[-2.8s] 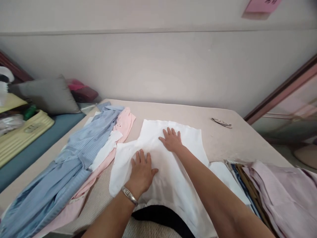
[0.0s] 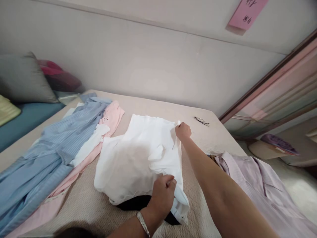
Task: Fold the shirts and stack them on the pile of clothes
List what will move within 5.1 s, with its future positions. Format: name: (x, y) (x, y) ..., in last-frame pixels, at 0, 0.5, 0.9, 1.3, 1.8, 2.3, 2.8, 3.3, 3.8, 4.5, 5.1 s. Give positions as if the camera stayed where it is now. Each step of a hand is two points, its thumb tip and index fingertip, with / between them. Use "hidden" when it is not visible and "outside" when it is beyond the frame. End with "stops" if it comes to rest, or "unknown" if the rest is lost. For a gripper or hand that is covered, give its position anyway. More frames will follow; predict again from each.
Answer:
white shirt with black collar: (144, 162) (141, 160) (141, 162) (143, 154) (143, 155) (142, 155) (142, 155) (141, 154) (143, 155) (144, 155) (146, 163)
left hand: (175, 181)/(178, 179) (160, 203)/(163, 178) (163, 201)/(166, 184) (162, 171)/(155, 160) (161, 171)/(156, 166) (156, 175)/(153, 168) (154, 175)/(153, 170) (155, 173)/(152, 170) (152, 175)/(152, 171) (160, 176)/(160, 168) (101, 165)/(97, 166)
right hand: (179, 126)/(179, 127) (168, 126)/(167, 125) (159, 132)/(162, 126) (174, 177)/(178, 180) (180, 200)/(181, 194) (180, 205)/(182, 195) (180, 195)/(182, 194) (176, 169)/(178, 174) (177, 181)/(177, 181) (175, 192)/(178, 195) (156, 163)/(160, 167)

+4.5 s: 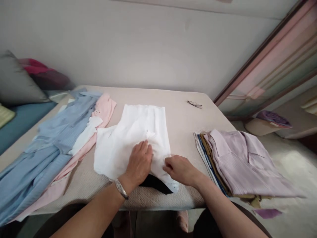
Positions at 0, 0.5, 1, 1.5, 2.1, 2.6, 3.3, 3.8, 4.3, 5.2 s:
white shirt with black collar: (138, 141) (139, 148) (141, 146) (146, 148) (148, 146) (146, 145) (145, 149) (143, 149) (144, 145) (145, 145)
left hand: (151, 156)/(152, 150) (98, 153)/(94, 154) unknown
right hand: (166, 168)/(169, 170) (147, 146)/(151, 148) (119, 120)/(123, 117) (143, 115)/(143, 117) (141, 113)/(143, 109) (140, 111)/(141, 106) (143, 123)/(147, 124) (151, 142)/(150, 139) (126, 151)/(128, 140) (128, 142)/(131, 133)

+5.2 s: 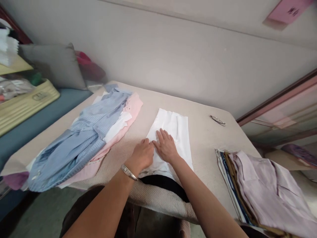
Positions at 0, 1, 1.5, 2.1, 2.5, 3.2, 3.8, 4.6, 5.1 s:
left hand: (150, 152)/(151, 148) (170, 159)/(169, 161) (146, 133)/(145, 136) (144, 144)/(144, 145) (144, 144)/(145, 145) (145, 144)/(149, 141) (149, 153)/(153, 141) (151, 153)/(154, 142) (150, 155)/(154, 145)
right hand: (154, 142)/(157, 134) (192, 166)/(188, 165) (202, 163)/(199, 165) (180, 151)/(178, 144) (176, 145)/(175, 139) (180, 148)/(180, 144) (165, 116)/(167, 118) (153, 118)/(157, 114) (147, 124)/(153, 117)

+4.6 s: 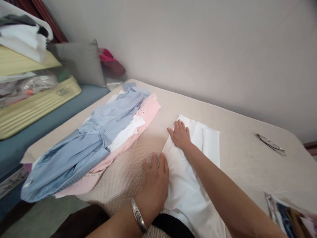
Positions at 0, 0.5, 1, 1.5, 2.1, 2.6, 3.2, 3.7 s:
white shirt with black collar: (191, 172) (188, 176) (185, 178) (189, 181) (188, 180) (190, 174) (191, 177) (194, 177)
left hand: (161, 176)/(167, 160) (159, 180)/(166, 165) (147, 177)/(151, 184) (155, 191)/(146, 197) (152, 180)/(147, 182) (167, 177)/(174, 169) (179, 187)/(184, 168) (185, 201)/(195, 191)
right hand: (170, 127)/(175, 122) (161, 133)/(170, 125) (160, 177)/(161, 157) (152, 227)/(152, 197) (148, 234)/(149, 200) (175, 205)/(174, 181) (191, 208)/(187, 185) (211, 234)/(210, 229)

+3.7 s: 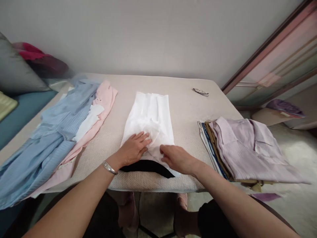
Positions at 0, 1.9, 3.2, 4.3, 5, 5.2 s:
white shirt with black collar: (150, 131) (148, 141) (147, 133) stops
left hand: (146, 147)/(152, 139) (117, 122)/(121, 124) (124, 115)/(121, 112) (128, 113)/(126, 115) (124, 137)/(120, 134) (122, 135)/(120, 132)
right hand: (164, 156)/(163, 154) (172, 117)/(170, 123) unknown

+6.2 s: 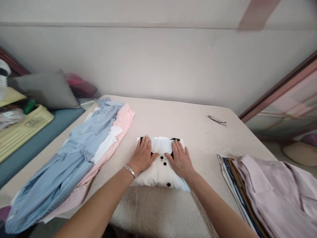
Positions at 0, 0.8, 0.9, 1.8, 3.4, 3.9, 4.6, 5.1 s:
left hand: (157, 154)/(152, 141) (155, 167)/(154, 154) (142, 161)/(144, 155) (137, 168)/(136, 171) (139, 172)/(140, 170) (137, 173)/(136, 167) (132, 159)/(130, 163) (139, 162)/(136, 165)
right hand: (167, 153)/(173, 143) (165, 166)/(171, 154) (165, 166)/(171, 154) (165, 166)/(172, 155) (146, 134)/(146, 135) (140, 142)/(140, 139) (179, 173)/(181, 165) (182, 170)/(186, 168)

